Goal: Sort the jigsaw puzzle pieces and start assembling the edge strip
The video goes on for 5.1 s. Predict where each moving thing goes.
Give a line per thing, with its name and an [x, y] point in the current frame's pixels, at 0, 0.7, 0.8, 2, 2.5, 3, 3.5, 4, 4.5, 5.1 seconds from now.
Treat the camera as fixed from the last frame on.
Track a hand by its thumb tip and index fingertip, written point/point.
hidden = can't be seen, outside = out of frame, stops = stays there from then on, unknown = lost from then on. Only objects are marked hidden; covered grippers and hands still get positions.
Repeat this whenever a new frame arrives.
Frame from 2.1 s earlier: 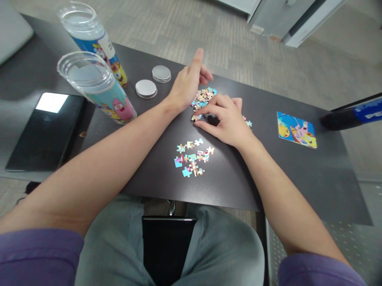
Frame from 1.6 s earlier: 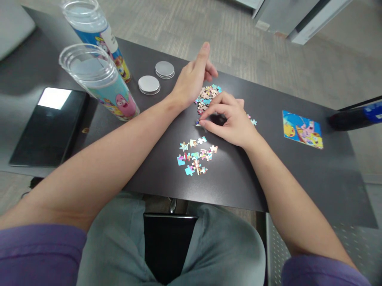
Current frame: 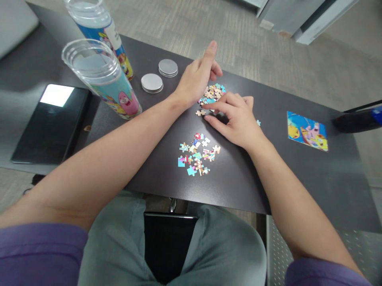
multicolored puzzle piece: [202, 113] [210, 120] [208, 122] hidden hidden hidden hidden hidden hidden hidden
red and white puzzle piece: hidden hidden hidden [221, 120] [212, 139] stops
yellow puzzle piece: hidden hidden hidden hidden hidden [209, 118] [209, 119] [233, 120] [233, 120] hidden
left hand: [212, 37]/[219, 79] [212, 36]/[220, 79] [213, 34]/[220, 80] [219, 34]/[220, 79] [215, 33]/[220, 80] [217, 33]/[220, 79] [216, 36]/[220, 80] [218, 28]/[220, 80] stops
right hand: [204, 116]/[199, 112] [213, 117]/[213, 118] [208, 117]/[210, 112] [226, 115]/[221, 112] [208, 129]/[210, 113] [213, 123]/[209, 119] [213, 121]/[206, 118] [232, 109]/[227, 109] [238, 109]/[236, 107] [222, 117]/[218, 104]

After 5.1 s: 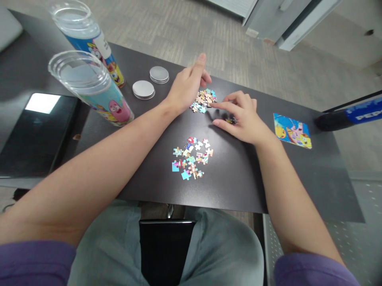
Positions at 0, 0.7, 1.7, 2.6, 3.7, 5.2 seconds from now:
pale blue and white puzzle piece: hidden hidden hidden [204, 114] [203, 132] [203, 132]
right hand: [213, 120]/[209, 108] [198, 127]/[195, 109] [203, 119]/[201, 109] [203, 115]/[203, 113] [201, 120]/[200, 115] unknown

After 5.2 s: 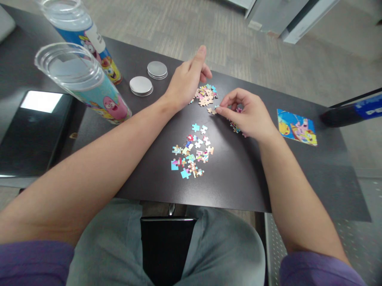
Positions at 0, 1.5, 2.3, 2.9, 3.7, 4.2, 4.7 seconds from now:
left hand: [203, 32]/[210, 81] [204, 40]/[211, 80] [210, 69]/[208, 83] [210, 67]/[208, 82] [205, 78]/[206, 82] [206, 100]/[206, 97] [208, 101]/[208, 97]

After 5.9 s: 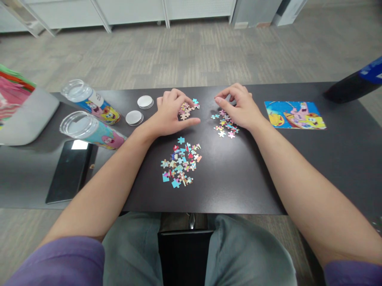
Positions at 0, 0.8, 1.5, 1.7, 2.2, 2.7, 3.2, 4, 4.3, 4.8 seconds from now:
pink edge puzzle piece: hidden hidden hidden hidden hidden hidden hidden [197, 115] [194, 123] [195, 124]
left hand: [197, 127]/[191, 109] [195, 132]/[192, 121] [188, 109]/[184, 105] [188, 115]/[186, 110] [198, 124]/[197, 121] [188, 110]/[191, 106] [192, 111]/[193, 113] [186, 102]/[190, 99] [194, 117]/[190, 113] [190, 110]/[186, 109]
right hand: [213, 101]/[213, 101] [210, 98]/[214, 100] [200, 124]/[202, 111] [204, 120]/[208, 106] [211, 105]/[211, 102] [200, 118]/[201, 106] [207, 112]/[210, 110] [198, 120]/[194, 116] [194, 122]/[193, 123] [194, 126]/[192, 125]

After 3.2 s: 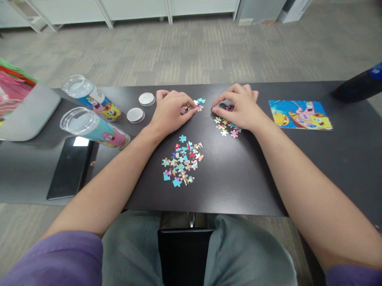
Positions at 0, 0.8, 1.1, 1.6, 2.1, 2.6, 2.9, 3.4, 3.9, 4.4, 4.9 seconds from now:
pink edge puzzle piece: hidden [199, 114] [196, 121] [197, 123] [198, 126] [200, 125] [199, 130] [199, 142] stops
grayish beige puzzle piece: hidden hidden hidden [188, 124] [188, 124] [188, 124] [188, 134] [188, 142] stops
lilac and white puzzle piece: hidden hidden hidden hidden hidden hidden hidden hidden hidden [202, 109] [205, 118]
left hand: [194, 109]/[196, 111] [189, 100]/[192, 97] [196, 115]/[192, 111] [192, 108]/[188, 107] [189, 111]/[184, 103] [192, 124]/[189, 104] [193, 130]/[190, 103] [189, 109]/[188, 100] [192, 111]/[190, 111] [205, 111]/[195, 111] [196, 104]/[194, 99]
right hand: [209, 110]/[213, 109] [201, 119]/[196, 114] [196, 121]/[195, 122] [196, 125]/[194, 123] [202, 123]/[199, 121] [193, 129]/[199, 126] [194, 135]/[199, 132] [197, 137]/[194, 123] [196, 126]/[198, 120] [200, 109]/[203, 112] [206, 112]/[209, 115]

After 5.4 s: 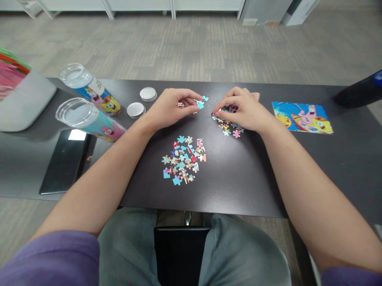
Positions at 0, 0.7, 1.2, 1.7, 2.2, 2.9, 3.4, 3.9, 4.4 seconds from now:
turquoise puzzle piece: [201, 104] [195, 140] [194, 140] [194, 140] [194, 140] [194, 140] hidden hidden hidden
turquoise edge puzzle piece: [205, 98] [202, 98] [204, 114] [206, 125] [206, 125] [207, 129] [206, 136] [204, 144] [204, 144]
mint green puzzle piece: hidden hidden hidden [204, 110] [204, 116] [206, 138] [206, 138] [207, 149] [208, 150]
turquoise puzzle piece: hidden hidden hidden hidden hidden [197, 113] [197, 137] stops
left hand: [202, 111]/[201, 105] [204, 136]/[206, 111] [197, 114]/[202, 103] [198, 115]/[207, 105] [194, 112]/[193, 110] [197, 107]/[197, 110] [198, 133]/[199, 108] [185, 101]/[185, 96] [188, 102]/[186, 102]
right hand: [213, 114]/[213, 114] [208, 111]/[198, 100] [208, 114]/[200, 108] [212, 110]/[207, 108] [207, 116]/[201, 116] [202, 124]/[207, 126] [203, 130]/[205, 124] [202, 144]/[200, 121] [201, 126]/[203, 114]

